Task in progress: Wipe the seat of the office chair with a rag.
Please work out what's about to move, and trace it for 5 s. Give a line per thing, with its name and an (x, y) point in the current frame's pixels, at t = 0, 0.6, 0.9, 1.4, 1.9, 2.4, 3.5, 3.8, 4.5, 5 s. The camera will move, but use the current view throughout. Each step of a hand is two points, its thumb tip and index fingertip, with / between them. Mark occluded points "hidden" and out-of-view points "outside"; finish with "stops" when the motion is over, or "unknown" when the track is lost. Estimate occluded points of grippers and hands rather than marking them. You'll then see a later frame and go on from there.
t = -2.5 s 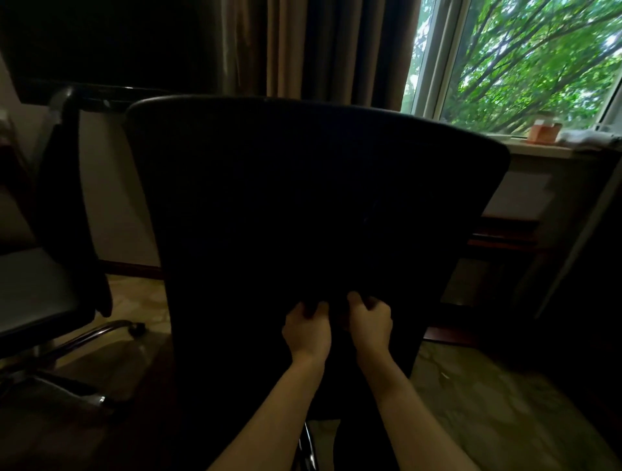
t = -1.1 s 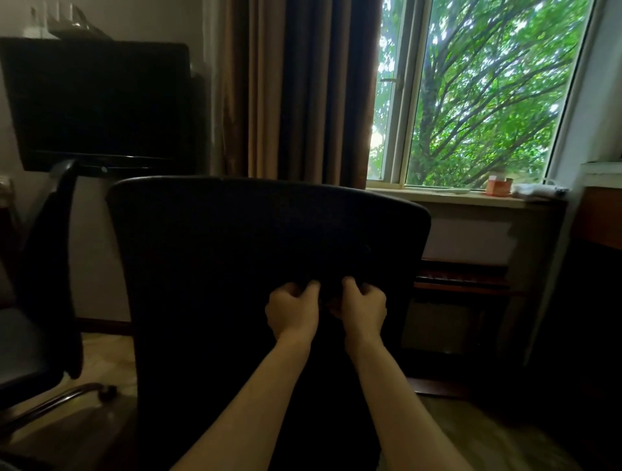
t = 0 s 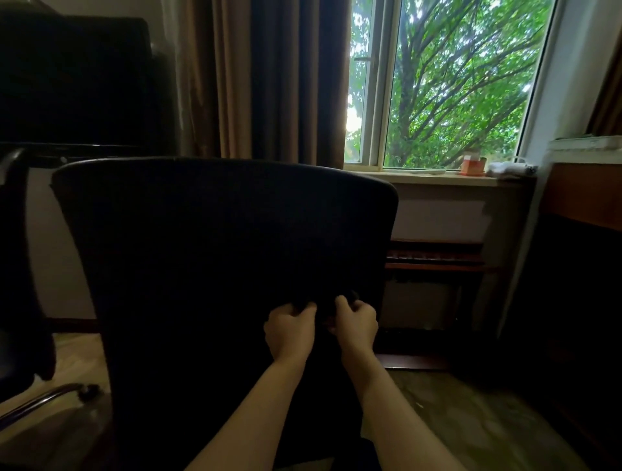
dark green rag: (326, 308) (376, 210) (354, 305) (361, 255) (349, 319) (325, 314) (250, 360) (190, 282) (81, 181) (153, 146)
left hand: (309, 299)/(313, 307) (358, 203)/(359, 221) (341, 302)/(339, 312) (343, 256)/(344, 268) (334, 320)/(334, 325) (304, 312)/(308, 316) (228, 356)/(224, 359) (163, 276)/(171, 282) (61, 193)/(83, 193) (129, 145)/(135, 169)
right hand: (336, 297)/(331, 305) (385, 202)/(376, 210) (364, 301)/(357, 302) (372, 253)/(366, 258) (360, 311)/(354, 316) (338, 305)/(332, 314) (265, 347)/(265, 352) (211, 272)/(207, 283) (100, 172)/(101, 180) (170, 141)/(168, 154)

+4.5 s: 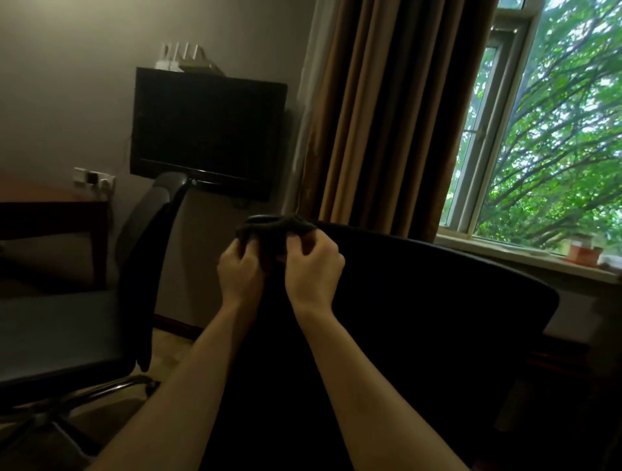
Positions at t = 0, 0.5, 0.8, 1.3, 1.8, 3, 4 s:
dark green rag: (275, 230) (338, 212) (416, 227) (567, 274) (558, 287) (302, 269) outside
black office chair with white streaks: (389, 359) (389, 359) (389, 359) (389, 359) (389, 359) (298, 414) (311, 405)
left hand: (255, 235)/(269, 238) (318, 208)/(318, 228) (398, 217)/(392, 242) (555, 265)/(530, 273) (547, 276)/(528, 295) (283, 270)/(292, 292) outside
right hand: (296, 228)/(292, 233) (354, 211)/(350, 222) (430, 226)/(428, 239) (567, 279)/(567, 300) (559, 299)/(553, 302) (319, 277)/(314, 279) outside

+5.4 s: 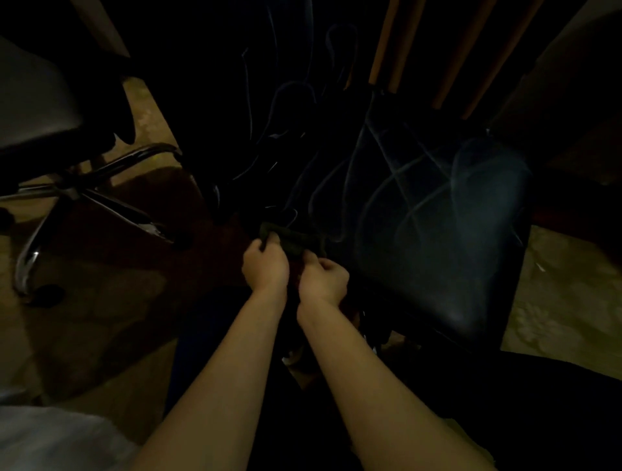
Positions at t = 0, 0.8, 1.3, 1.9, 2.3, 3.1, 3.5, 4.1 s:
dark green rag: (293, 244) (299, 237) (318, 265) (332, 261) (390, 305) (315, 267) (368, 339) (429, 354)
black office chair with white streaks: (379, 194) (383, 180) (375, 187) (387, 181) (383, 184) (390, 197) (394, 199) (391, 205)
left hand: (270, 233)/(273, 235) (285, 225)/(293, 235) (303, 249)/(311, 257) (309, 248)/(317, 262) (366, 290)/(369, 296) (299, 253)/(306, 272) (349, 319)/(349, 320) (425, 336)/(409, 356)
right hand: (308, 253)/(297, 262) (306, 257)/(293, 264) (330, 278)/(318, 284) (348, 273)/(333, 284) (409, 314)/(395, 326) (322, 282)/(307, 290) (386, 362)/(370, 377) (452, 364)/(438, 378)

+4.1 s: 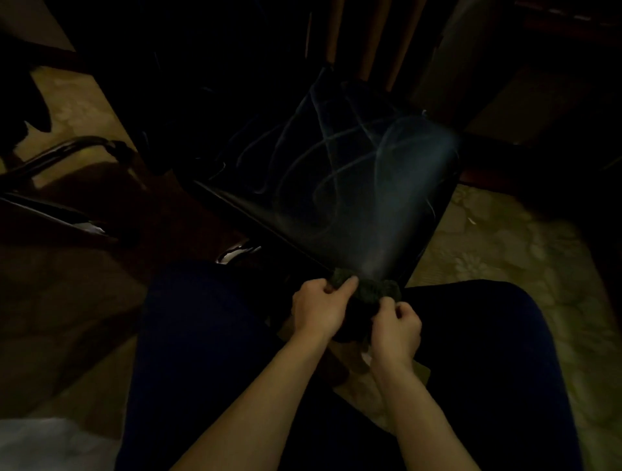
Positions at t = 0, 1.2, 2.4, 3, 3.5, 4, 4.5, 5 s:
dark green rag: (366, 291) (295, 303) (268, 259) (341, 265) (294, 245) (427, 260) (418, 249) (314, 230)
black office chair with white streaks: (321, 165) (341, 173) (330, 171) (328, 167) (328, 167) (328, 167) (328, 167) (323, 160)
left hand: (360, 275)/(351, 296) (273, 311)/(272, 307) (241, 257)/(257, 262) (318, 266)/(327, 266) (271, 244)/(280, 245) (408, 256)/(412, 265) (398, 244)/(405, 260) (294, 225)/(295, 240)
right hand: (387, 297)/(376, 310) (317, 300)/(319, 316) (290, 258)/(283, 272) (364, 269)/(353, 278) (318, 248)/(310, 259) (448, 265)/(439, 270) (439, 251)/(433, 258) (335, 232)/(331, 244)

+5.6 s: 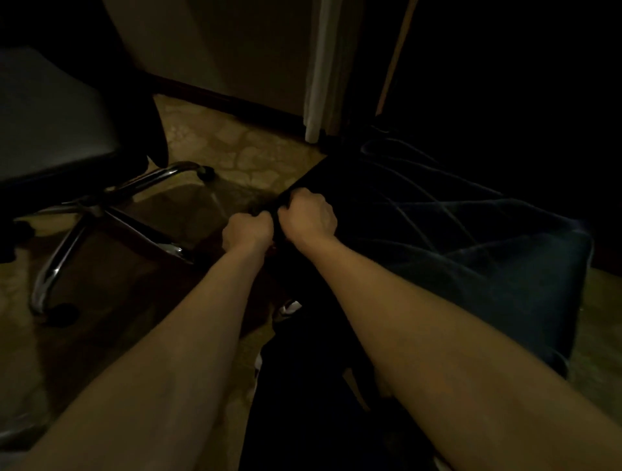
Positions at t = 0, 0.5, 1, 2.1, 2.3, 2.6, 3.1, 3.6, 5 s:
dark green rag: (273, 207) (320, 250) (488, 378) (552, 432) (527, 434) (494, 443) (470, 454) (516, 399) (517, 379)
black office chair with white streaks: (437, 218) (446, 224) (460, 238) (502, 259) (504, 262) (508, 276) (491, 276) (489, 273) (498, 264)
left hand: (263, 213)/(262, 229) (316, 258)/(317, 269) (466, 376)/(466, 394) (532, 431)/(536, 458) (504, 428)/(510, 459) (473, 439)/(479, 461) (488, 470)/outside (532, 415)/(510, 414) (527, 379)/(520, 359)
right hand: (286, 201)/(290, 208) (345, 245)/(348, 253) (513, 381)/(520, 402) (569, 444)/(559, 451) (550, 448)/(528, 450) (519, 459)/(507, 463) (482, 444)/(455, 429) (513, 398)/(498, 390) (487, 381)/(491, 380)

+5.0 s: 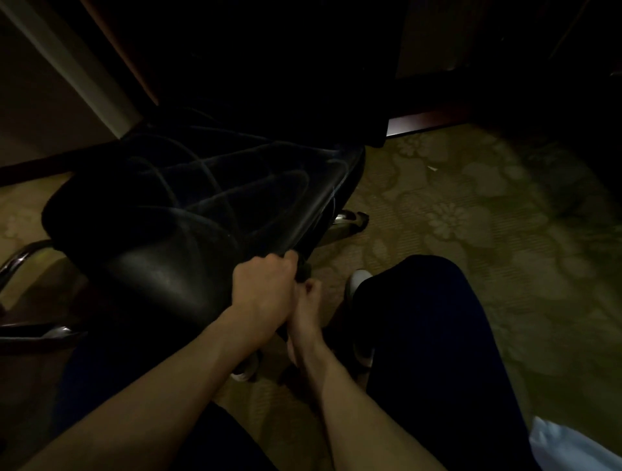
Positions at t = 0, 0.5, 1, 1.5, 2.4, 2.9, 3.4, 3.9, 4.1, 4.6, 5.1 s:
dark green rag: (302, 271) (281, 271) (330, 219) (299, 255) (336, 234) (365, 198) (358, 208) (267, 300) (243, 328) (248, 316) (284, 296)
black office chair with white streaks: (219, 194) (223, 198) (228, 182) (229, 188) (224, 185) (226, 180) (222, 179) (207, 200) (206, 204) (185, 206) (176, 206)
left hand: (297, 268)/(292, 256) (274, 276)/(264, 270) (326, 215)/(319, 198) (295, 256)/(283, 251) (331, 233)/(327, 223) (353, 196)/(350, 185) (355, 204)/(348, 191) (259, 317)/(252, 309) (236, 338)/(230, 329) (235, 322)/(224, 333) (274, 305)/(267, 317)
right hand: (289, 286)/(292, 283) (292, 279)/(292, 279) (325, 231)/(326, 231) (298, 272)/(301, 269) (326, 249)/(328, 244) (374, 205)/(369, 208) (354, 213)/(350, 219) (264, 310)/(271, 311) (247, 331)/(251, 335) (251, 317)/(263, 321) (289, 301)/(305, 297)

